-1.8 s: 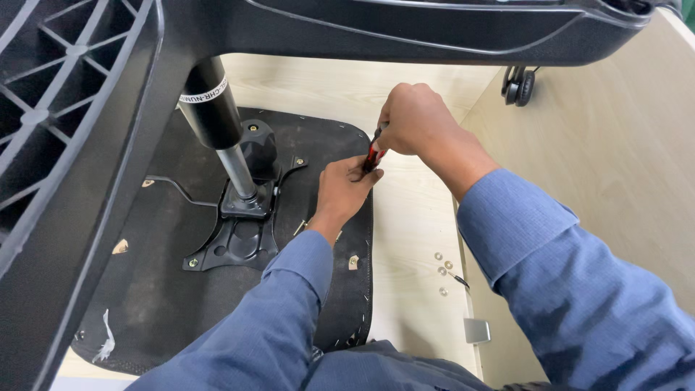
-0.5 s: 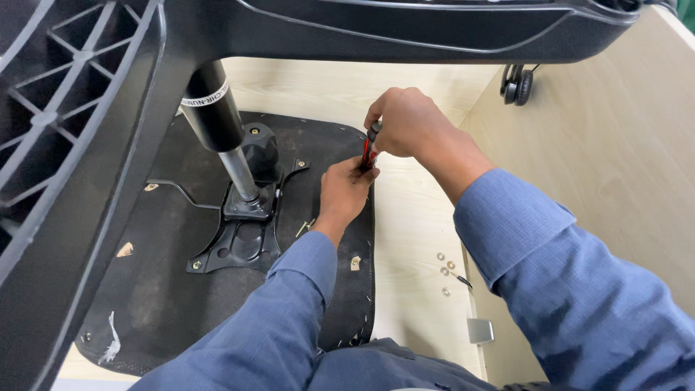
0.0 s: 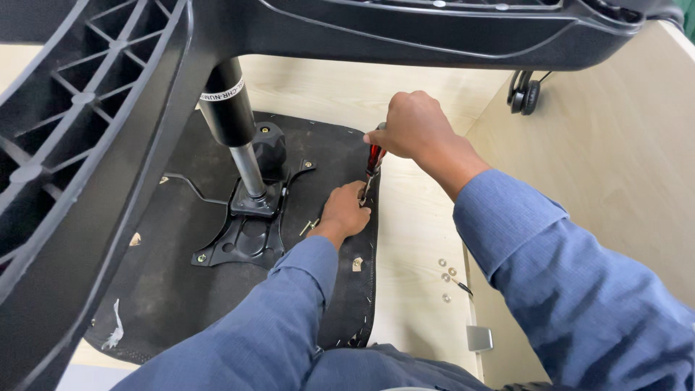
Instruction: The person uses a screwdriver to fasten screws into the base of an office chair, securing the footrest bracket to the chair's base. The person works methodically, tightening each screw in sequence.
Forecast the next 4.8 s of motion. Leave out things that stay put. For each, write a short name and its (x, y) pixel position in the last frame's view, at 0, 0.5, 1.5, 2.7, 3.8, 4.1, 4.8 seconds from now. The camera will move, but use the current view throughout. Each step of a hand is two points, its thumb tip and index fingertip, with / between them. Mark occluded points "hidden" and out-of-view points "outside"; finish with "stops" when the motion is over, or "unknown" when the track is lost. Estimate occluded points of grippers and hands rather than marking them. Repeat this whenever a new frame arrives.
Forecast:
red and black screwdriver: (374, 161) (375, 157) (376, 163) (428, 195) (379, 173) stops
metal screw: (362, 201) hidden hidden (345, 194) hidden hidden hidden
metal screw: (314, 225) hidden hidden (294, 192) (348, 196) (350, 197) (353, 196)
left hand: (368, 210)/(364, 187) (378, 177)/(375, 163) (381, 177)/(376, 166) (318, 212)/(321, 192) (345, 203)/(351, 190) (344, 200)/(353, 193) (347, 199)/(357, 193)
right hand: (370, 142)/(399, 136) (383, 149)/(377, 130) (377, 152)/(390, 151) (401, 220)/(402, 208) (390, 168)/(394, 167) (384, 167)/(385, 162) (384, 169)/(386, 161)

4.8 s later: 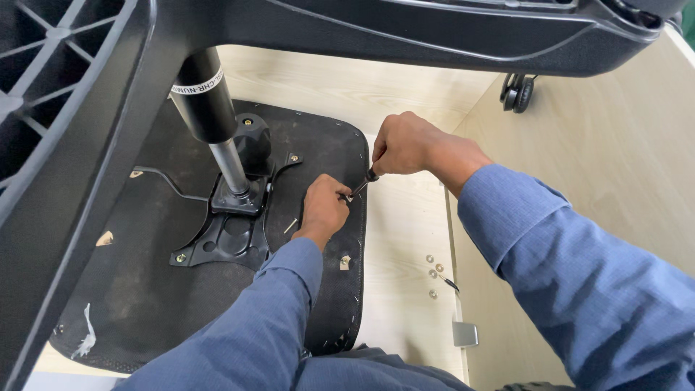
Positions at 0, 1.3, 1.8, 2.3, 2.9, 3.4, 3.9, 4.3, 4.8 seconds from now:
red and black screwdriver: (371, 175) (349, 165) (350, 172) (352, 173) (353, 172) (361, 165) (357, 173) (364, 171) (364, 167)
left hand: (339, 200)/(350, 194) (351, 189)/(345, 194) (352, 190)/(347, 196) (351, 190)/(346, 193) (354, 186)/(348, 192) (350, 195)/(350, 184) (342, 192)/(349, 179) (342, 195)/(349, 179) (336, 193)/(349, 182)
right hand: (380, 171)/(381, 163) (363, 166)/(358, 159) (360, 164)/(367, 159) (373, 165)/(370, 163) (365, 175)/(379, 171) (379, 158)/(386, 152) (376, 160)/(383, 159) (370, 166)/(386, 166) (387, 165)/(388, 159)

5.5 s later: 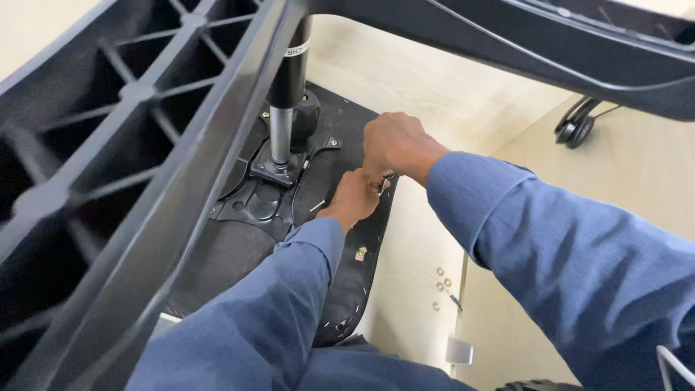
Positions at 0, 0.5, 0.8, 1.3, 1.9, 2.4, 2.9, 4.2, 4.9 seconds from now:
red and black screwdriver: (384, 175) (386, 169) (388, 169) (387, 167) (392, 163) (393, 163) (386, 167) stops
right hand: (379, 179)/(386, 165) (403, 167)/(408, 160) (402, 165)/(411, 156) (400, 167)/(406, 159) (403, 164)/(419, 152) (396, 160)/(416, 160) (403, 169)/(410, 164) (399, 162)/(402, 154) (387, 159)/(394, 160)

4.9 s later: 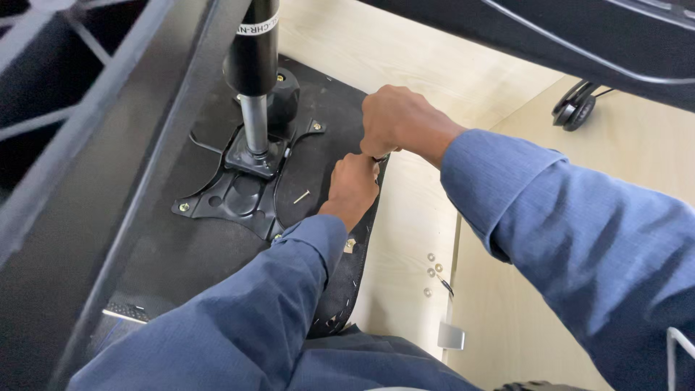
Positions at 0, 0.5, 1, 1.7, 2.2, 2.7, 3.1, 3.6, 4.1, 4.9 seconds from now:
red and black screwdriver: (379, 156) (388, 167) (388, 157) (393, 164) (410, 185) (401, 247) (393, 242) (369, 237) (383, 231) (377, 228)
left hand: (369, 175)/(372, 174) (371, 174)/(370, 174) (371, 173)/(369, 171) (362, 178)/(369, 174) (354, 246)/(364, 203) (344, 240)/(362, 232) (350, 254)/(359, 246) (356, 240)/(360, 237) stops
right hand: (384, 145)/(392, 146) (402, 165)/(412, 170) (399, 160)/(409, 155) (394, 161)/(416, 161) (414, 188)/(429, 202) (409, 255)/(423, 243) (400, 248)/(413, 238) (379, 224)/(392, 207) (406, 234)/(409, 224) (406, 225)/(396, 215)

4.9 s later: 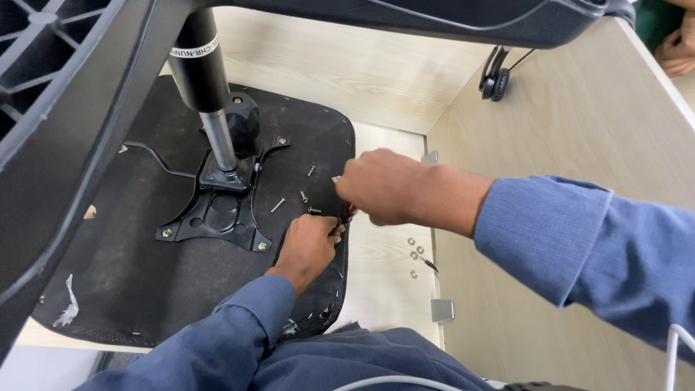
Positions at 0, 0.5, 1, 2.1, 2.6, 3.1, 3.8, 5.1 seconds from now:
red and black screwdriver: (347, 212) (349, 219) (350, 220) (340, 221) (342, 214) (333, 224) (352, 197) (349, 193)
left hand: (338, 233)/(340, 229) (342, 236)/(340, 230) (340, 233)/(342, 228) (343, 228)/(343, 221) (355, 222)/(348, 207) (352, 226)/(348, 216) (352, 223)/(357, 216) (359, 219)/(351, 209)
right hand: (374, 203)/(363, 196) (359, 215)/(377, 214) (369, 226)/(378, 215) (355, 217)/(368, 207) (357, 219)/(358, 206) (338, 212)/(362, 209) (337, 196)/(363, 200) (340, 197)/(358, 180)

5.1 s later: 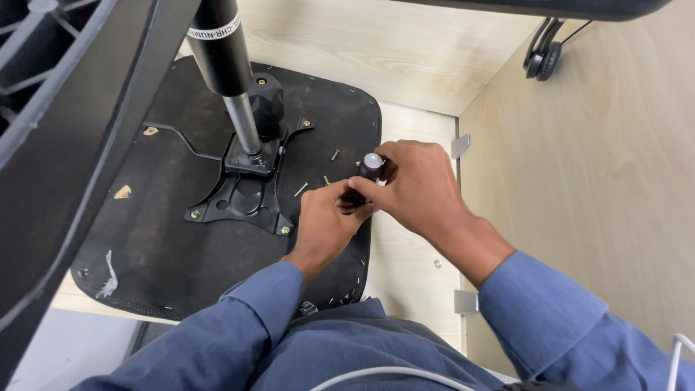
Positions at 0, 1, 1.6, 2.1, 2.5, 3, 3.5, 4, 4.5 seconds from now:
left hand: (376, 204)/(367, 193) (367, 209)/(365, 198) (370, 207)/(373, 193) (366, 211)/(372, 196) (365, 211)/(357, 205) (363, 209)/(360, 199) (370, 205)/(365, 197) (372, 213)/(373, 205) (370, 207)/(372, 193)
right hand: (356, 182)/(375, 163) (358, 190)/(363, 163) (358, 189)/(361, 157) (368, 195)/(359, 165) (345, 195)/(374, 175) (350, 187)/(375, 164) (357, 183)/(371, 157) (384, 199)/(378, 182) (360, 172)/(403, 175)

